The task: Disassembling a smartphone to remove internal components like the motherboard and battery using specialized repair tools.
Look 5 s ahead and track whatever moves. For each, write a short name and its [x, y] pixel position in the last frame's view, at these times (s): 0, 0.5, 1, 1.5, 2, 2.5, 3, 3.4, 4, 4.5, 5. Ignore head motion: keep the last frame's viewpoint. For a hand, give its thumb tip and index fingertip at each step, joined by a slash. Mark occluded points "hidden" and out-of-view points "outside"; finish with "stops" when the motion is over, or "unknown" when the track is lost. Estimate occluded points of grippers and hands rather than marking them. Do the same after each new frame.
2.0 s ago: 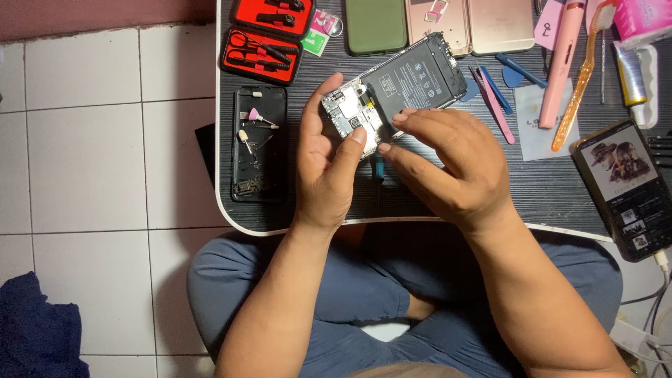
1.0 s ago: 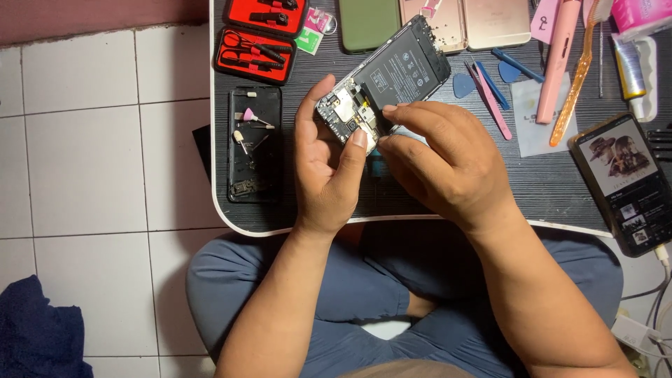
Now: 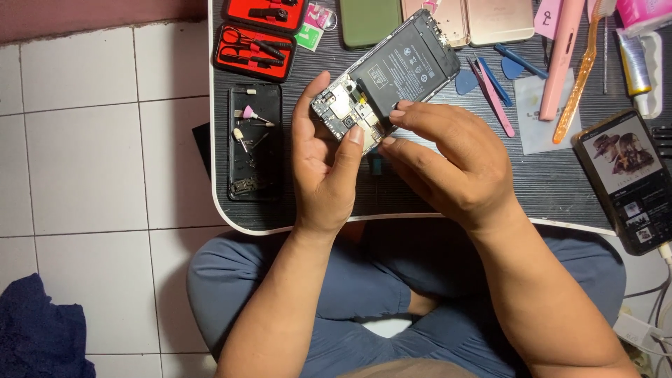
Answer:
opened smartphone with exposed battery: [385, 80] [382, 77] [384, 71] [368, 63] [366, 75] [367, 77] [369, 77] [369, 80] [371, 93] [388, 105] [385, 110]
left hand: [358, 138]/[325, 77] [355, 134]/[321, 79] [360, 132]/[325, 82] [369, 118]/[321, 102] [379, 129]/[326, 67] [373, 133]/[320, 66] [378, 135]/[322, 66] [377, 135]/[317, 69] [365, 151]/[343, 73] [342, 112]/[332, 65] [343, 106]/[338, 66]
right hand: [384, 149]/[395, 141] [384, 141]/[388, 136] [388, 141]/[386, 132] [401, 126]/[391, 95] [401, 121]/[388, 108] [403, 122]/[392, 115] [397, 128]/[392, 116] [394, 131]/[391, 118] [430, 118]/[426, 89] [390, 138]/[391, 125] [375, 147]/[363, 132]

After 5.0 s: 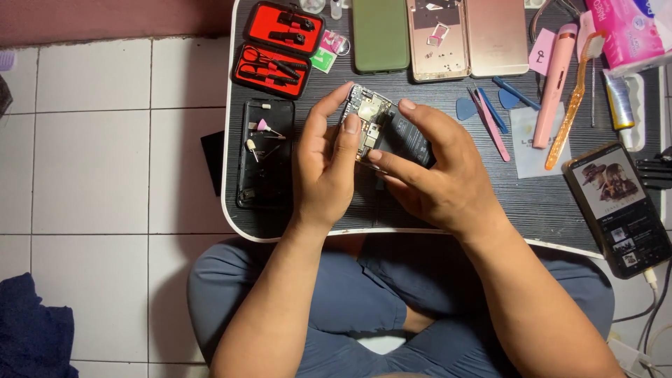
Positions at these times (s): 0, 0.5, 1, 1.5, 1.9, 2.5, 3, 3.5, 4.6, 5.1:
opened smartphone with exposed battery: [393, 132] [392, 128] [387, 123] [388, 120] [389, 121] [388, 119] [389, 119] [387, 119] [349, 127] [326, 156]
pink tweezers: [491, 126] [491, 126] [491, 126] [491, 126] [491, 126] [491, 126] [491, 126] [491, 126] [480, 108] [467, 116]
teal precision screwdriver: [380, 183] [380, 183] [380, 183] [380, 183] [380, 183] [380, 183] [380, 183] [380, 183] [380, 183] [410, 138]
left hand: [356, 126]/[353, 91] [351, 131]/[355, 87] [368, 152]/[349, 86] [376, 156]/[363, 102] [378, 157]/[367, 105] [377, 156]/[368, 104] [377, 157]/[372, 107] [374, 155]/[367, 105] [337, 139]/[323, 104] [319, 180]/[298, 144]
right hand: [381, 165]/[372, 150] [386, 169]/[375, 144] [378, 165]/[382, 140] [378, 156]/[384, 137] [377, 157]/[380, 134] [381, 153]/[379, 136] [377, 154]/[382, 134] [379, 155]/[382, 136] [475, 118]/[485, 108] [469, 115]/[474, 107]

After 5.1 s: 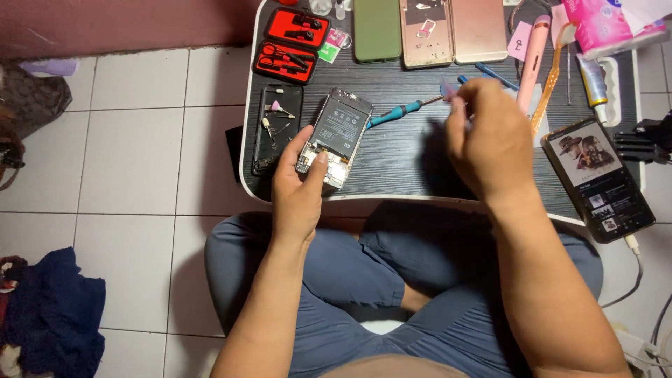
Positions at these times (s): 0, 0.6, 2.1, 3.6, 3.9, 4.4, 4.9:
opened smartphone with exposed battery: [335, 136] [341, 128] [370, 129] stops
pink tweezers: [454, 98] [464, 100] [389, 164] [384, 161] stops
teal precision screwdriver: [402, 110] [449, 91] [463, 104] stops
left hand: [328, 156]/[312, 126] [350, 159]/[312, 119] [370, 167]/[361, 151] [367, 171]/[363, 147] [367, 171]/[366, 154] stops
right hand: [458, 102]/[463, 95] [464, 108]/[476, 108] [395, 164]/[401, 166] [390, 166]/[397, 167] [391, 165]/[399, 168] [390, 164]/[393, 164] [392, 167]/[388, 159]

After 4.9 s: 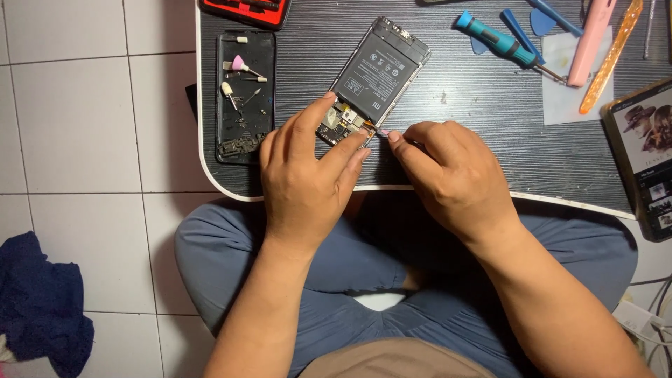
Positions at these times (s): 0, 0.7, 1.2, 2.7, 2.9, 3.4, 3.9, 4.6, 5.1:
left hand: [365, 150]/[363, 130] [363, 148]/[363, 127] [362, 148]/[360, 122] [362, 149]/[361, 121] [364, 148]/[361, 120] [363, 148]/[352, 115] [363, 149]/[358, 121] [362, 149]/[353, 114] [363, 150]/[358, 118]

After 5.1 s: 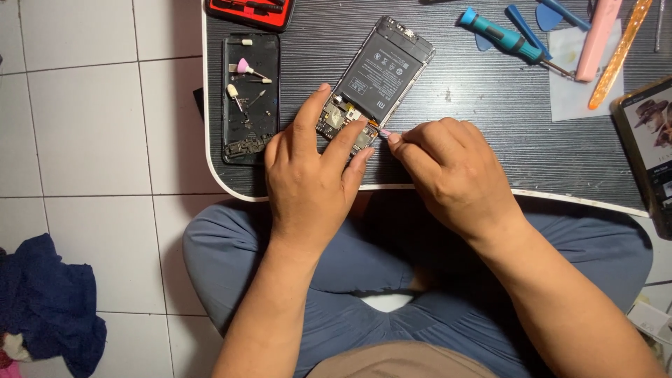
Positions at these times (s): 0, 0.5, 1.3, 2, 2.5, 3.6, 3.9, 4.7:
pink tweezers: [388, 134] [387, 135] [398, 134] [394, 133] [396, 133] [398, 132] [395, 132] [475, 102]
left hand: [367, 150]/[362, 118] [368, 150]/[364, 122] [369, 149]/[367, 123] [368, 147]/[364, 121] [368, 148]/[366, 120] [370, 146]/[366, 120] [369, 144]/[365, 120] [366, 154]/[365, 134]
right hand: [394, 145]/[398, 146] [394, 145]/[398, 146] [411, 146]/[422, 144] [403, 145]/[413, 145] [405, 147]/[420, 148] [406, 144]/[419, 145] [404, 143]/[418, 146] [448, 136]/[448, 103]

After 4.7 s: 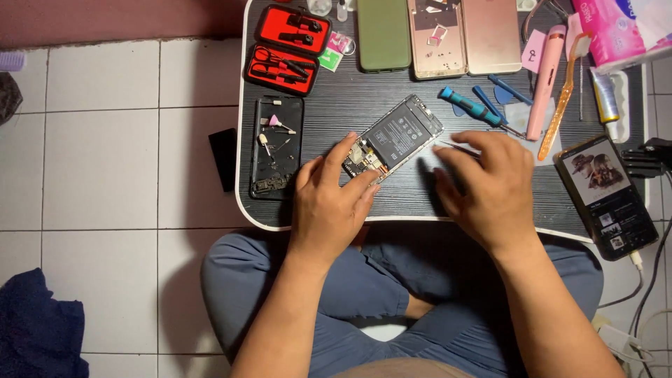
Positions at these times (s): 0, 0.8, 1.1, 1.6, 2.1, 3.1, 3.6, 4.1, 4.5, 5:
opened smartphone with exposed battery: [391, 141] [392, 142] [393, 145] [400, 147] stops
pink tweezers: [460, 148] hidden hidden [451, 181] [410, 185] stops
right hand: [440, 174]/[440, 148] [417, 184]/[389, 160] [417, 173]/[414, 159] [451, 186]/[455, 178] [414, 190]/[427, 196] [413, 192]/[427, 198] [415, 192]/[429, 197] [414, 195]/[428, 196] [412, 194]/[426, 197] [416, 187]/[429, 193]

